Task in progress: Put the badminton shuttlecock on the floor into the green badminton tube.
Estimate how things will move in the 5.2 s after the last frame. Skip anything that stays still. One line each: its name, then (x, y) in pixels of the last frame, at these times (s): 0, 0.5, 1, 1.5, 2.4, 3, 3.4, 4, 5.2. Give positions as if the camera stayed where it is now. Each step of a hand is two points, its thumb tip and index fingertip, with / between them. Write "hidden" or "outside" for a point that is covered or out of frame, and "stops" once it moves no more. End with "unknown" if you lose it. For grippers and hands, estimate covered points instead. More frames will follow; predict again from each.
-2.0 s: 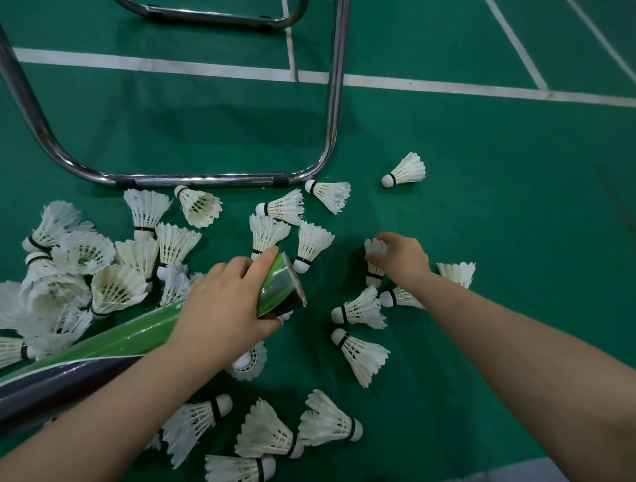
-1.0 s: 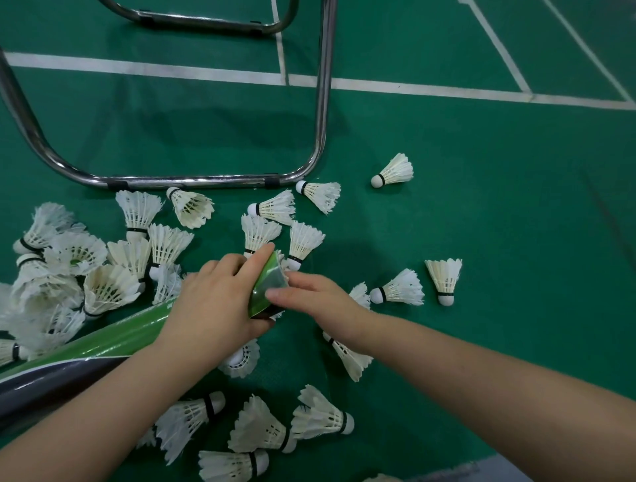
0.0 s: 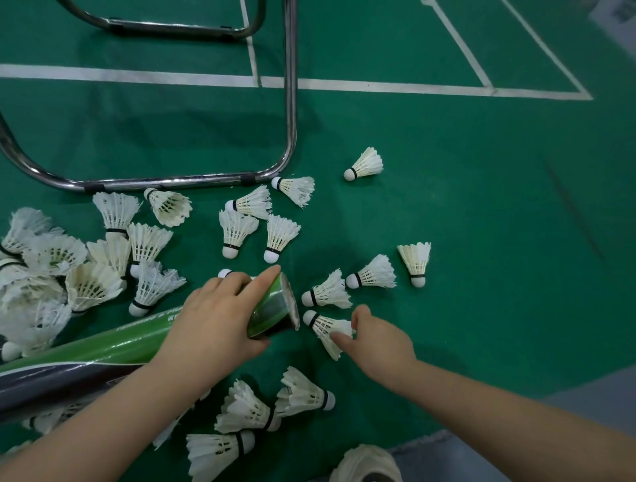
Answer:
green shuttlecock tube: (124, 356) (103, 366) (96, 367) (90, 380) (34, 432) (18, 476) outside (27, 455) outside
white feather shuttlecock: (328, 331) (323, 326) (304, 290) (276, 304) hidden hidden hidden hidden hidden
white feather shuttlecock: (303, 395) (303, 395) (303, 395) (303, 395) (303, 395) (292, 403) (301, 359) (215, 326) hidden
left hand: (277, 329)/(276, 248) (270, 332)/(269, 253) (269, 338)/(267, 256) (271, 344)/(271, 260) (245, 370)/(244, 280) (240, 405)/(247, 318) (237, 417)/(244, 327) (220, 382)/(199, 281) outside
right hand: (332, 328)/(356, 327) (338, 319)/(336, 313) (327, 278)/(318, 274) (280, 304)/(283, 300) (274, 296)/(270, 325) (289, 418)/(276, 389) (287, 356)/(299, 354) (217, 319)/(193, 356) outside

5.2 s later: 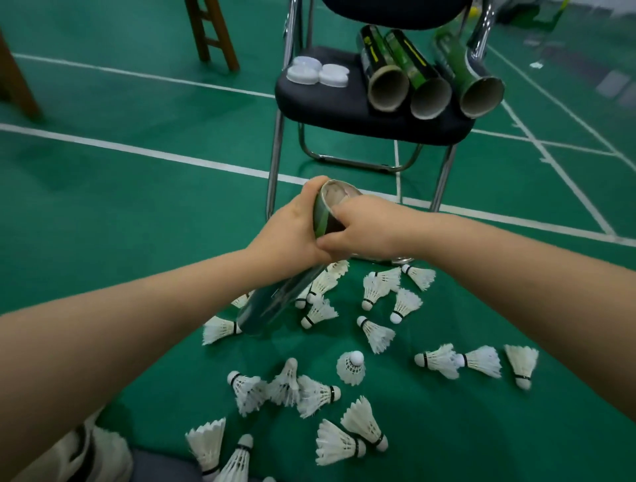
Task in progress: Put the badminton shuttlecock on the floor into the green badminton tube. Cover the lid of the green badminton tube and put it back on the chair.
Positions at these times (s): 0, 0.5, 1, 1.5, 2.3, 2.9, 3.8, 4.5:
green shuttlecock tube: (286, 278) (285, 267) (281, 264) (285, 262) (279, 204) (274, 166) (269, 175) (265, 172)
left hand: (346, 248)/(332, 176) (314, 229)/(287, 174) (303, 224)/(276, 169) (308, 222)/(281, 170) (317, 146)/(298, 99) (306, 90)/(269, 59) (298, 117)/(262, 85) (296, 117)/(260, 84)
right hand: (315, 239)/(333, 239) (280, 220)/(287, 208) (275, 213)/(287, 202) (274, 208)/(282, 198) (276, 125)/(278, 120) (289, 43)/(285, 46) (313, 68)/(329, 73) (324, 72)/(328, 62)

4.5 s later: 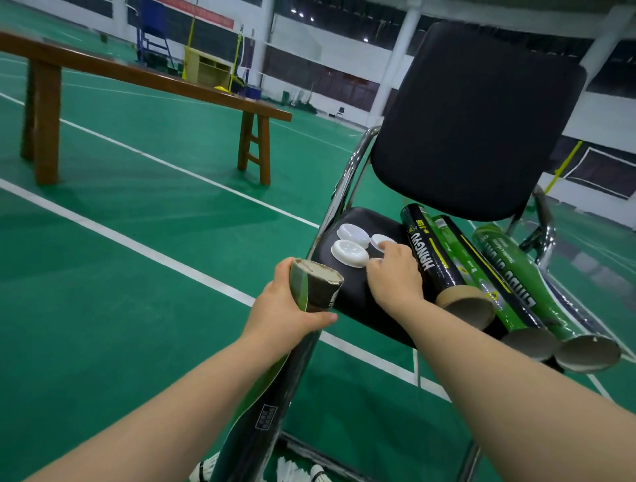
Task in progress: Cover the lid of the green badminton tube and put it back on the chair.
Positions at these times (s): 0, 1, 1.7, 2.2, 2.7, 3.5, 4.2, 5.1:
green shuttlecock tube: (273, 383) (289, 366) (295, 367) (293, 437) outside hidden outside hidden
white plastic tube lid: (383, 242) (380, 240) (374, 263) (366, 298) outside outside outside hidden
left hand: (336, 313)/(300, 256) (344, 308)/(312, 254) (345, 312)/(316, 255) (353, 366)/(329, 287) outside outside outside unknown
right hand: (377, 255)/(381, 241) (370, 249)/(366, 237) (377, 235)/(373, 208) (384, 275)/(373, 263) (377, 440)/(364, 440) outside outside unknown

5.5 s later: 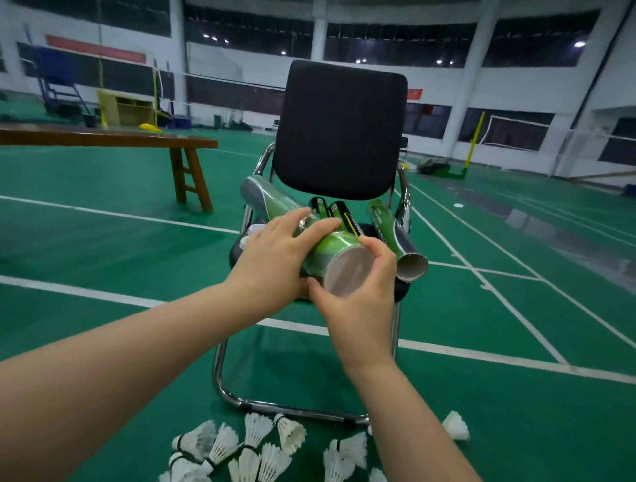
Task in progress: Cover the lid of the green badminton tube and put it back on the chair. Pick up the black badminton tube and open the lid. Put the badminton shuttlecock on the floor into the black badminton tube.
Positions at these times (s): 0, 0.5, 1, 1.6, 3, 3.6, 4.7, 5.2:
green shuttlecock tube: (298, 229) (383, 233) (381, 247) (374, 244) (377, 234) (377, 234) hidden hidden
black tube with green stripe: (345, 217) (345, 217) (345, 217) (349, 244) (349, 247) (240, 452) outside outside
black tube with tan rim: (320, 208) (320, 208) (319, 226) (317, 228) hidden (318, 235) stops
white plastic tube lid: (349, 271) (401, 270) (394, 285) (383, 277) hidden (374, 329) hidden hidden
left hand: (313, 276)/(337, 215) (374, 269)/(400, 223) (349, 273)/(341, 238) (348, 269)/(344, 239) (413, 329)/(435, 244) outside/(258, 397) outside/(150, 438) outside/(145, 441)
right hand: (302, 280)/(354, 237) (373, 272)/(411, 246) (376, 291)/(396, 261) (358, 282)/(406, 243) (386, 327)/(467, 265) (203, 474)/(255, 399) outside outside/(201, 476)

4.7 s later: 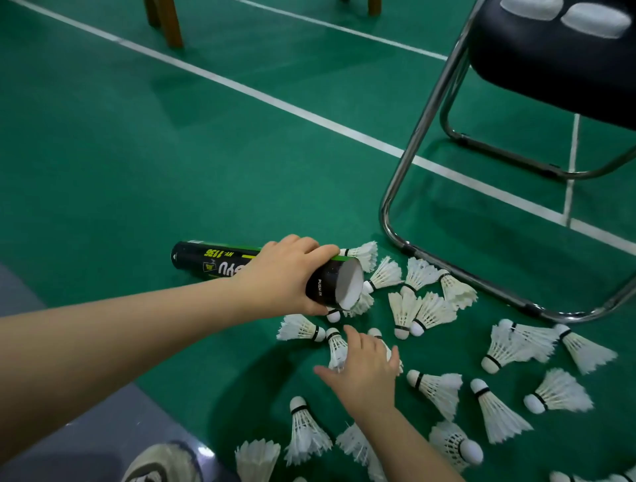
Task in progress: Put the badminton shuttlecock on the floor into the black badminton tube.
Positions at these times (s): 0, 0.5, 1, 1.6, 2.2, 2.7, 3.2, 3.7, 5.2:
black tube with green stripe: (263, 268) (262, 270) (273, 272) (276, 277) (197, 281) (197, 282) (221, 297) (220, 299) (211, 274)
white feather shuttlecock: (338, 349) (372, 315) (364, 282) hidden hidden hidden hidden hidden hidden
white feather shuttlecock: (298, 329) (298, 329) (298, 329) (298, 329) (298, 329) (325, 291) (331, 285) hidden hidden
white feather shuttlecock: (334, 313) (334, 313) (334, 313) (334, 313) (334, 313) hidden hidden hidden (361, 276)
left hand: (330, 309)/(339, 247) (327, 311)/(335, 248) (346, 302)/(352, 243) (337, 321)/(342, 263) (273, 304)/(266, 251) (275, 303)/(270, 253) (305, 323)/(303, 269) (296, 330)/(302, 274) (292, 300)/(283, 243)
right hand: (315, 360)/(347, 318) (358, 315)/(377, 298) (335, 296)/(373, 234) (317, 327)/(325, 323) (300, 332)/(296, 294) (321, 303)/(321, 303) (336, 285)/(321, 295) (263, 320)/(272, 320) (382, 258)/(369, 266)

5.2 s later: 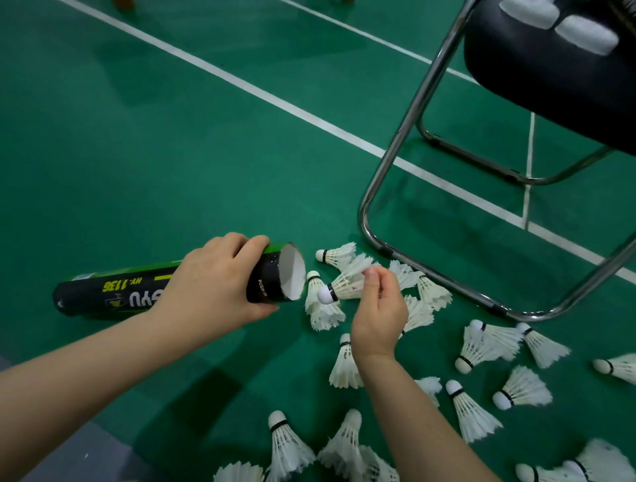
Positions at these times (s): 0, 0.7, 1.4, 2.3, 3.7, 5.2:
black tube with green stripe: (179, 286) (179, 309) (185, 298) (180, 293) (192, 335) (200, 337)
white feather shuttlecock: (346, 282) (324, 288) hidden hidden hidden hidden
white feather shuttlecock: (326, 313) (326, 313) (326, 313) (334, 309) (317, 342) hidden
white feather shuttlecock: (345, 365) (345, 365) (345, 365) (345, 365) (345, 365) (354, 345)
left hand: (274, 311)/(264, 248) (280, 335)/(270, 271) (282, 323)/(275, 260) (271, 326)/(267, 263) (290, 367)/(288, 296) (295, 382)/(295, 313)
right hand: (371, 265)/(358, 274) (354, 286)/(342, 272) (341, 278)/(327, 286) (314, 316)/(319, 302) (267, 378)/(278, 372) (351, 351)/(347, 357)

